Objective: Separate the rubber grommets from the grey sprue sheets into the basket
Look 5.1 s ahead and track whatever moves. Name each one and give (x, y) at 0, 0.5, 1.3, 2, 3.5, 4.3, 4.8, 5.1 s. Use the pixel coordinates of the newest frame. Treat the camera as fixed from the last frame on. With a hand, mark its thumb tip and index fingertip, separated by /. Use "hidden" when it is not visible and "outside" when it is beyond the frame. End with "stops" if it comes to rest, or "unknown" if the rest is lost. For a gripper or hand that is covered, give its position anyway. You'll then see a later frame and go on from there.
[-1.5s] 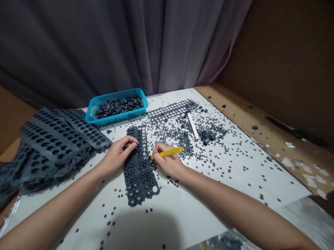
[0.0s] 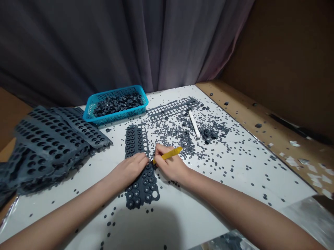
left hand: (144, 162)/(146, 167) (138, 152)/(142, 152) (149, 172)/(151, 169) (148, 170)/(150, 172) (147, 175)/(150, 172) (151, 177)/(153, 179) (142, 163)/(142, 164) (144, 171)/(147, 170)
right hand: (157, 155)/(160, 160) (159, 153)/(160, 156) (158, 158)/(160, 162) (156, 160)/(159, 164) (157, 160)/(161, 165) stops

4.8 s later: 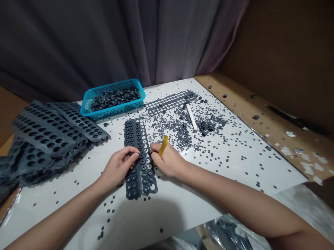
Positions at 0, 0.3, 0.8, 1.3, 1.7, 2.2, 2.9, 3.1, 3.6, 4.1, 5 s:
yellow craft knife: (162, 148) (165, 143) (162, 148) (160, 150) (161, 148) (158, 151) (158, 152) (176, 138) (184, 131) (189, 129) (176, 139)
handful of dark rubber grommets: hidden hidden hidden hidden hidden hidden hidden (133, 154) (162, 131) (159, 130) (152, 135)
left hand: (139, 155)/(140, 156) (141, 162)/(144, 161) (148, 173)/(152, 173) (149, 173)/(153, 174) (142, 163)/(142, 163) (150, 179)/(152, 178) (142, 160)/(142, 160) (136, 149)/(138, 149) (167, 131)/(171, 131) (155, 127)/(159, 125) (152, 129)/(154, 127)
right hand: (154, 152)/(159, 157) (155, 151)/(160, 156) (154, 156)/(159, 160) (153, 159)/(158, 161) (153, 156)/(159, 160) (153, 162)/(158, 168) (151, 161)/(158, 166) (155, 141)/(154, 144) (172, 115)/(166, 126) (165, 119)/(175, 118) (159, 130)/(165, 128)

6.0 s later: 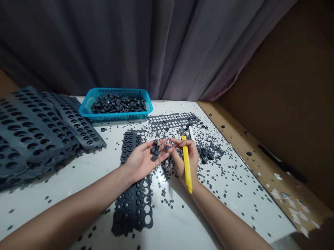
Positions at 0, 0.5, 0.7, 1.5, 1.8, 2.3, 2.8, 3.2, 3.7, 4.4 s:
yellow craft knife: (187, 163) (187, 167) (183, 169) (177, 178) (180, 175) (180, 180) (184, 172) (178, 175) (184, 216) (184, 230)
handful of dark rubber grommets: (156, 150) (155, 151) (156, 150) (153, 146) (153, 146) (143, 144) hidden hidden hidden hidden
left hand: (155, 142)/(164, 140) (152, 140)/(162, 135) (153, 140)/(163, 136) (150, 135)/(160, 128) (149, 137)/(160, 131) (141, 133)/(147, 132) unknown
right hand: (173, 147)/(182, 148) (172, 148)/(181, 150) (165, 154)/(175, 153) (159, 163)/(173, 160) (160, 160)/(174, 158) (158, 166)/(172, 164) (166, 156)/(164, 149) (159, 169)/(152, 167) (159, 223)/(160, 230) (159, 227)/(163, 232)

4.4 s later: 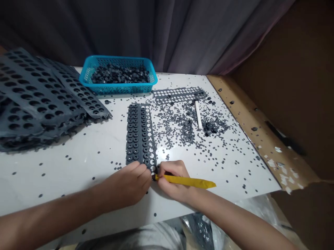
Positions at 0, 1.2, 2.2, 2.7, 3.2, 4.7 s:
yellow craft knife: (185, 181) (183, 179) (183, 178) (184, 172) (178, 177) (181, 171)
left hand: (146, 180)/(144, 183) (144, 170)/(147, 171) (147, 163)/(148, 170) (145, 171)/(147, 172) (144, 171)/(144, 175) (143, 164)/(149, 163)
right hand: (164, 179)/(167, 182) (162, 173)/(164, 177) (162, 174)/(165, 177) (163, 172)/(165, 174) (160, 173)/(164, 175) (159, 166)/(161, 169)

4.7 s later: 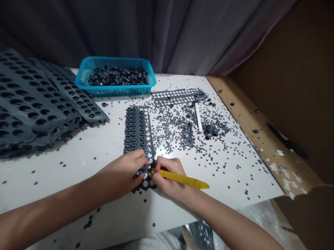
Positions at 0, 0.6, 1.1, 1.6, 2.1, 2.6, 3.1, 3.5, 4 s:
yellow craft knife: (181, 178) (180, 176) (179, 171) (179, 173) (178, 172) (177, 167) (175, 155) (174, 155) (175, 152)
left hand: (141, 170)/(148, 169) (143, 162)/(143, 168) (142, 160)/(147, 161) (140, 166)/(145, 170) (143, 159)/(145, 165) (144, 163)/(147, 166) (137, 162)/(142, 167) (140, 152)/(143, 156) (129, 141)/(134, 143)
right hand: (158, 173)/(160, 176) (157, 172)/(161, 176) (157, 166)/(158, 168) (157, 167)/(159, 169) (157, 168)/(159, 169) (157, 165)/(157, 166) (154, 158)/(157, 162) (154, 160)/(157, 162) (155, 155)/(156, 158)

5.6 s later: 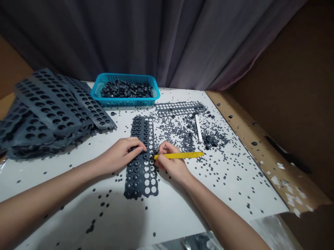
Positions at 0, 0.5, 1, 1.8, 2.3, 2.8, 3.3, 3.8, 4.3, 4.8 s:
yellow craft knife: (178, 156) (174, 156) (174, 155) (175, 153) (174, 154) (173, 156) (174, 155) (175, 169) (166, 170) (181, 161)
handful of dark rubber grommets: hidden hidden hidden hidden hidden hidden (131, 139) (141, 153) (144, 158) (146, 159)
left hand: (144, 147)/(146, 151) (146, 155)/(149, 155) (145, 154)/(147, 159) (145, 157)/(147, 158) (146, 157)/(150, 159) (141, 158)/(145, 164) (142, 142)/(143, 143) (138, 147)/(145, 145) (143, 155)/(151, 149) (144, 154)/(152, 149)
right hand: (159, 157)/(161, 153) (156, 157)/(158, 156) (156, 157)/(158, 156) (157, 155)/(159, 154) (156, 157)/(157, 157) (156, 157)/(158, 158) (155, 156)/(158, 156) (156, 150)/(160, 152) (147, 159)/(155, 157) (166, 144)/(174, 144)

